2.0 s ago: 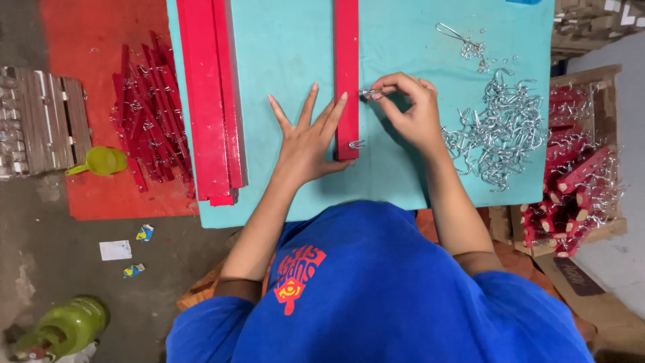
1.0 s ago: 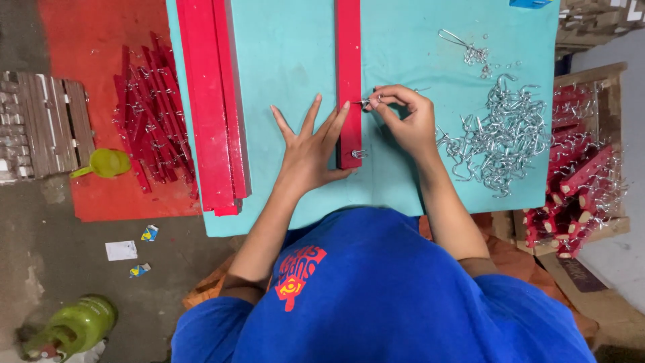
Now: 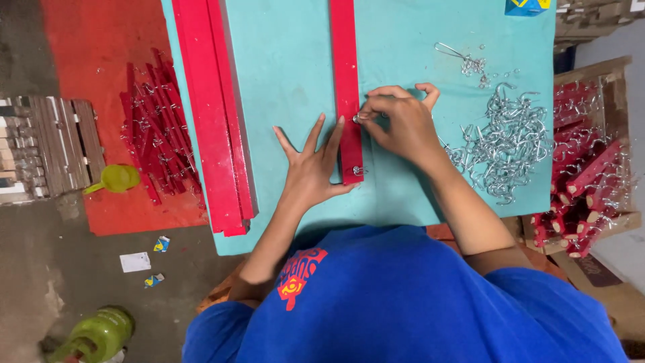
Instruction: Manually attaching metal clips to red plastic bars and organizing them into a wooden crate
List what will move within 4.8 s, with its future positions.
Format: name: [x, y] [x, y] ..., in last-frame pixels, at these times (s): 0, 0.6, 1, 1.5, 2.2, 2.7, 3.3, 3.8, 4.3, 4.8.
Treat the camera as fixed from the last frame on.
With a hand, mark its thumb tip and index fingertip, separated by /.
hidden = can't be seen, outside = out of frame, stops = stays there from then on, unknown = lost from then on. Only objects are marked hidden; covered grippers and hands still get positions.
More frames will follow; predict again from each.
red bar with metal hooks: [346, 83] [343, 86] [346, 98] [344, 110] [338, 99] stops
metal wire hook: [360, 118] [357, 119] [361, 125] [350, 140] stops
metal wire hook: hidden hidden hidden hidden [438, 135] [372, 115] [352, 73] [350, 76] stops
left hand: [356, 184]/[343, 117] [353, 185]/[337, 119] [350, 191]/[337, 122] [350, 217]/[336, 147] [348, 199]/[334, 116] [338, 202]/[335, 117] [349, 203]/[335, 120] stops
right hand: [365, 121]/[366, 121] [361, 122]/[363, 121] [358, 138]/[358, 114] [430, 153]/[431, 148] [437, 139]/[434, 134] [378, 119]/[381, 104] [357, 60]/[359, 63] [357, 62]/[358, 67] [357, 65]/[366, 75] [349, 57]/[354, 65]

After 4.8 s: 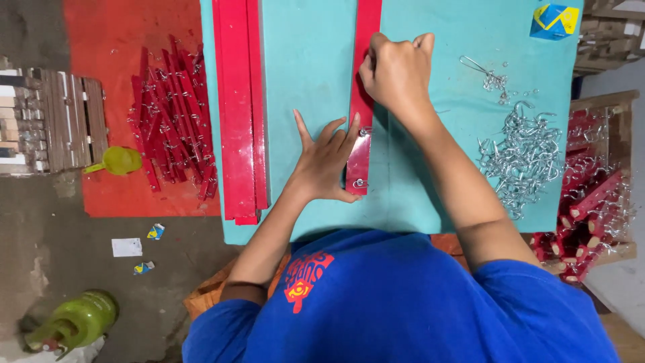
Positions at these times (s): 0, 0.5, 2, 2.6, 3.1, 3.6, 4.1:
red bar with metal hooks: [361, 93] [363, 88] [364, 83] [370, 75] [372, 97] [373, 99] [371, 106]
metal wire hook: [377, 72] [377, 70] hidden [374, 81] [381, 96] stops
metal wire hook: hidden hidden hidden hidden hidden [518, 108] [496, 71]
left hand: [359, 201]/[356, 119] [359, 200]/[357, 117] [361, 198]/[357, 118] [367, 205]/[371, 118] [363, 220]/[372, 123] [365, 222]/[369, 124] [367, 216]/[370, 124]
right hand: [376, 56]/[380, 64] [373, 105]/[358, 70] [393, 79]/[385, 84] [374, 84]/[376, 88] [381, 115]/[385, 104] [517, 110]/[520, 107] [503, 69]/[517, 81]

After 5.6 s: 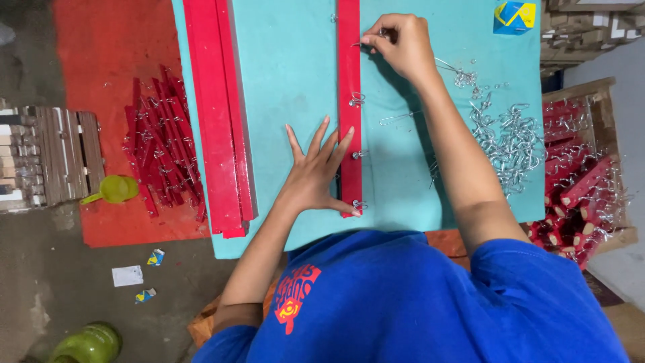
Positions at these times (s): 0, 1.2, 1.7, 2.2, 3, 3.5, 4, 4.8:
metal wire hook: [371, 39] [365, 32] [348, 39] [354, 38] stops
metal wire hook: hidden hidden hidden hidden [397, 36] outside outside outside
right hand: [361, 38]/[366, 41] [357, 32]/[366, 39] [355, 43]/[359, 47] [358, 59]/[367, 36] [387, 38]/[405, 38] outside outside outside

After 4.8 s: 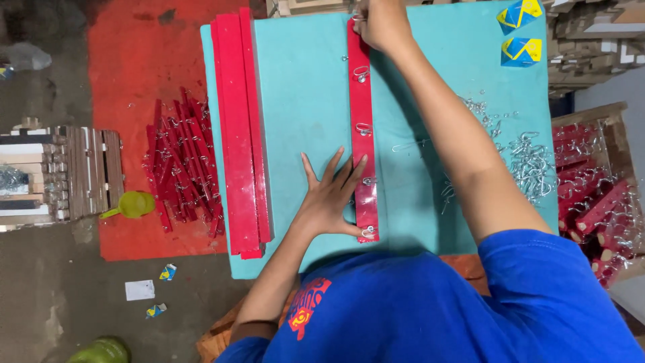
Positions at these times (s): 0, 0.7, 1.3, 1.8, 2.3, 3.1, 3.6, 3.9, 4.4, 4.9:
red bar with metal hooks: [362, 129] [365, 135] [401, 150] [448, 151] [553, 188] outside outside outside [644, 189] outside
metal wire hook: [369, 180] [369, 180] [375, 184] [388, 173] [432, 200] [639, 256] hidden hidden hidden hidden
metal wire hook: [364, 129] [364, 129] [399, 133] [444, 139] [507, 179] outside hidden hidden hidden hidden
metal wire hook: [362, 74] [362, 74] [432, 64] [500, 91] [563, 146] outside hidden hidden hidden hidden
metal wire hook: [358, 18] [374, 21] hidden hidden hidden hidden hidden hidden hidden hidden
left hand: [366, 238]/[364, 160] [365, 236]/[365, 160] [351, 234]/[352, 157] [353, 211]/[359, 163] [396, 221]/[417, 185] [644, 285]/outside [644, 242]/outside [609, 210]/[624, 186] [581, 212]/[594, 191] [588, 215]/[604, 193]
right hand: [363, 23]/[367, 23] [381, 8]/[372, 12] unknown

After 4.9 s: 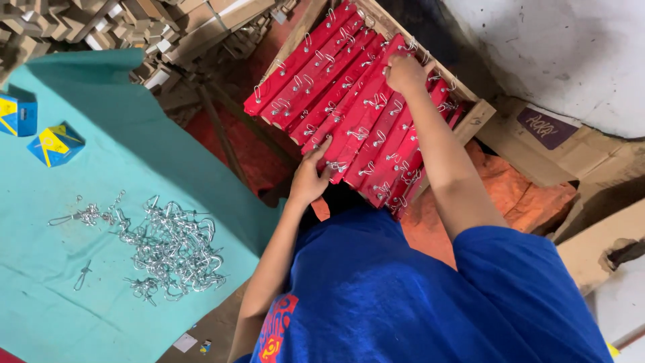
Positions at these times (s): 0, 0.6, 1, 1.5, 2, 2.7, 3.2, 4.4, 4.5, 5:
red bar with metal hooks: [367, 109] [347, 137] [258, 235] hidden hidden hidden hidden hidden hidden hidden
plain red bar: hidden hidden hidden outside outside outside outside [21, 331] [21, 333] [24, 335]
left hand: [329, 169]/[330, 136] [314, 183]/[314, 154] [202, 266]/[201, 253] outside outside outside [74, 358]/[24, 362] [101, 340]/[58, 334] [102, 343]/[56, 338] [97, 330]/[46, 323]
right hand: [387, 68]/[389, 66] [346, 89]/[349, 74] [193, 225]/[177, 216] [88, 357]/[79, 360] outside [68, 359]/[61, 361] [65, 343]/[56, 346] [78, 321]/[49, 317] [77, 320]/[54, 317] [105, 219]/[98, 219]

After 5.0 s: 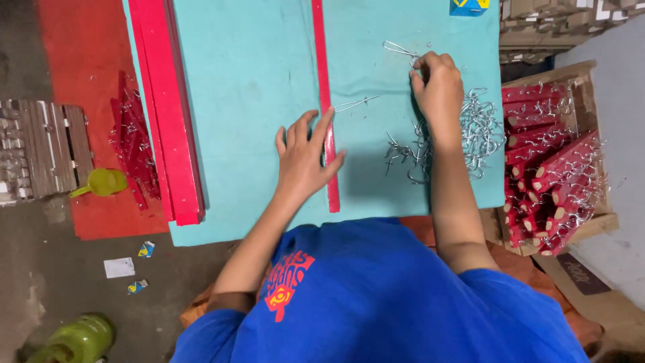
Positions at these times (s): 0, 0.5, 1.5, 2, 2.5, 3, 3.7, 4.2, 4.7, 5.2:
plain red bar: [324, 101] [325, 98] [323, 91] stops
tiny metal screw eye: [413, 69] [373, 47] outside outside [309, 0] [309, 3] outside outside [309, 1] [308, 1]
left hand: [344, 152]/[330, 109] [329, 61]/[322, 25] [329, 63]/[313, 18] [328, 65]/[313, 22] [327, 64]/[297, 15] [327, 64]/[305, 19] stops
right hand: [416, 73]/[417, 68] [377, 46]/[378, 47] outside/[323, 1] [320, 0]/[322, 4] outside [311, 1]/[310, 1] outside outside outside/[318, 14] outside

